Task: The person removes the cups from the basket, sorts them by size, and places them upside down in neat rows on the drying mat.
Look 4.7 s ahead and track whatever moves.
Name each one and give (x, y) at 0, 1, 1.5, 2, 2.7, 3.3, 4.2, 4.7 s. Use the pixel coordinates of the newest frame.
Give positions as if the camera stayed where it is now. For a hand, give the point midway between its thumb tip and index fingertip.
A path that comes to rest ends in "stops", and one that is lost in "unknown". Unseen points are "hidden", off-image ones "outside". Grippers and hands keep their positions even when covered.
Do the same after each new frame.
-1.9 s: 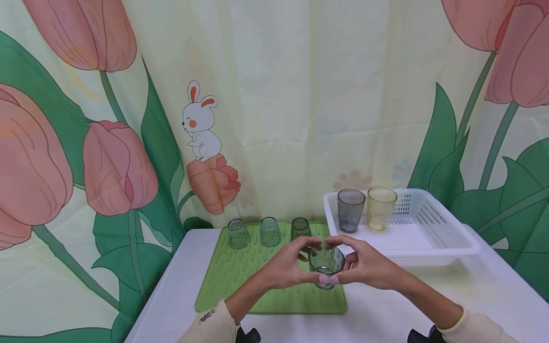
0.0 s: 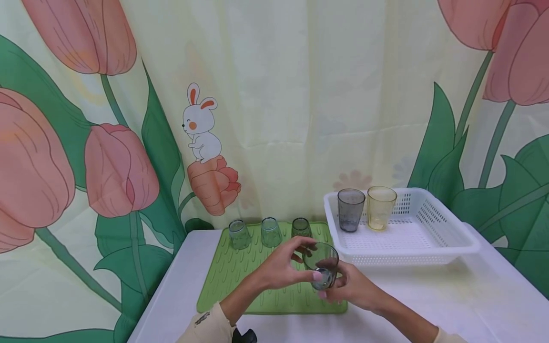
small smoky gray cup: (321, 266) (321, 269) (323, 270) (320, 270) (319, 265) (318, 263) (310, 265) (305, 263)
left hand: (322, 259) (317, 264) (316, 267) (314, 272) (317, 272) (316, 269) (310, 273) (299, 272)
right hand: (322, 280) (330, 282) (332, 276) (332, 271) (333, 262) (331, 260) (319, 259) (314, 256)

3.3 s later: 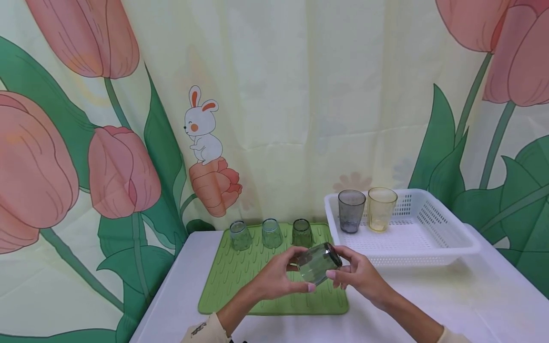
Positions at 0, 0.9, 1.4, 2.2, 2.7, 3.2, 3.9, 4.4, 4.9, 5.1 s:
small smoky gray cup: (318, 264) (310, 266) (304, 264) (293, 258) (281, 255) (270, 252) (258, 249) (245, 253) (237, 254) (234, 256)
left hand: (316, 269) (310, 274) (299, 273) (263, 284) (242, 288) (231, 291) (219, 296) (216, 297) stops
right hand: (331, 261) (320, 260) (314, 257) (301, 251) (287, 249) (276, 247) (262, 243) (249, 247) (240, 250) (237, 252)

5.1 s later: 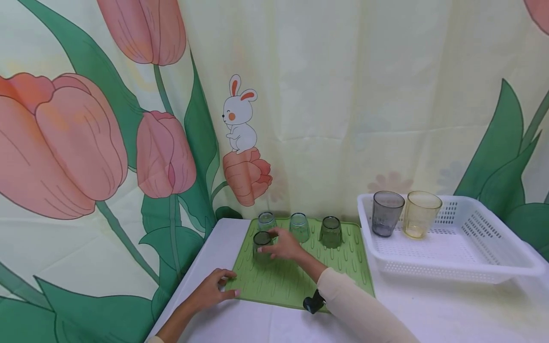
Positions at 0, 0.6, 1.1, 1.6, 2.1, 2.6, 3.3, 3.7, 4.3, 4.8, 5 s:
left hand: (240, 286) (240, 286) (239, 286) (237, 286) (245, 284) (261, 278) (283, 266) (294, 260) (304, 253) (312, 249) (313, 248)
right hand: (265, 243) (260, 246) (262, 247) (279, 245) (303, 245) (324, 249) (362, 242) (387, 233) (421, 217) (436, 207) (439, 203)

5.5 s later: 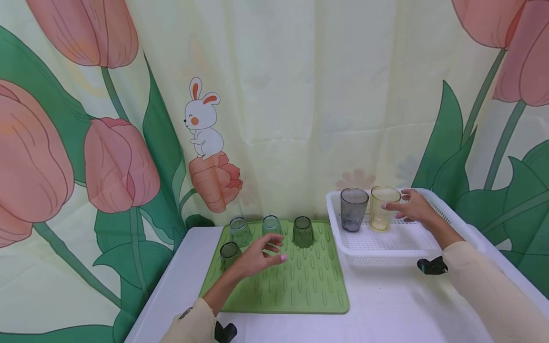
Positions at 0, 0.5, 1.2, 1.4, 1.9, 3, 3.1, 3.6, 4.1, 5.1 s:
tall translucent yellow cup: (383, 208) (384, 207) (384, 207) (384, 208) (386, 211) (390, 206) (388, 206) (370, 219) (347, 244) (330, 264)
left hand: (288, 248) (292, 247) (296, 248) (297, 249) (301, 249) (306, 245) (306, 244) (314, 240) (324, 239) (327, 252)
right hand: (397, 199) (394, 199) (393, 197) (392, 199) (392, 202) (397, 193) (395, 193) (375, 206) (351, 233) (333, 256)

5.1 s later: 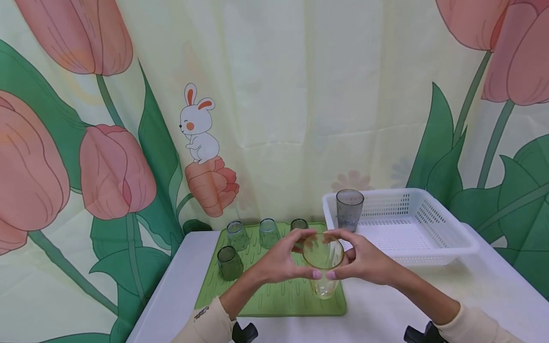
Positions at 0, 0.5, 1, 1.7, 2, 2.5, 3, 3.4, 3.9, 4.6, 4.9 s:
left hand: (323, 253) (320, 256) (318, 252) (320, 251) (317, 250) (307, 250) (300, 253) (298, 256) (300, 264) (303, 275) (302, 279)
right hand: (329, 257) (325, 260) (325, 268) (314, 297) (316, 292) (328, 286) (339, 276) (344, 266) (345, 253) (340, 247) (334, 248)

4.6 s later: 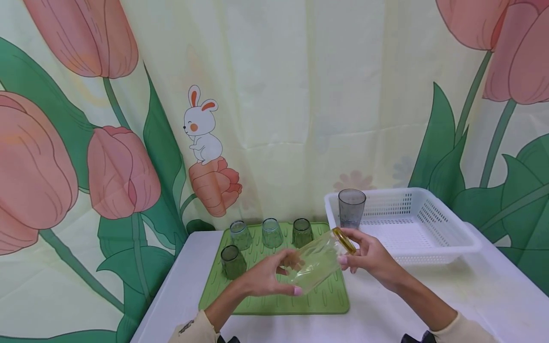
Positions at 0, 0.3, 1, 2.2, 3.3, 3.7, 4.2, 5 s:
tall translucent yellow cup: (319, 261) (316, 262) (303, 262) (285, 250) (271, 252) stops
left hand: (306, 274) (305, 277) (296, 280) (246, 290) (223, 294) (223, 296) stops
right hand: (341, 246) (336, 247) (314, 245) (287, 236) (270, 239) (266, 241) (275, 236) (337, 214)

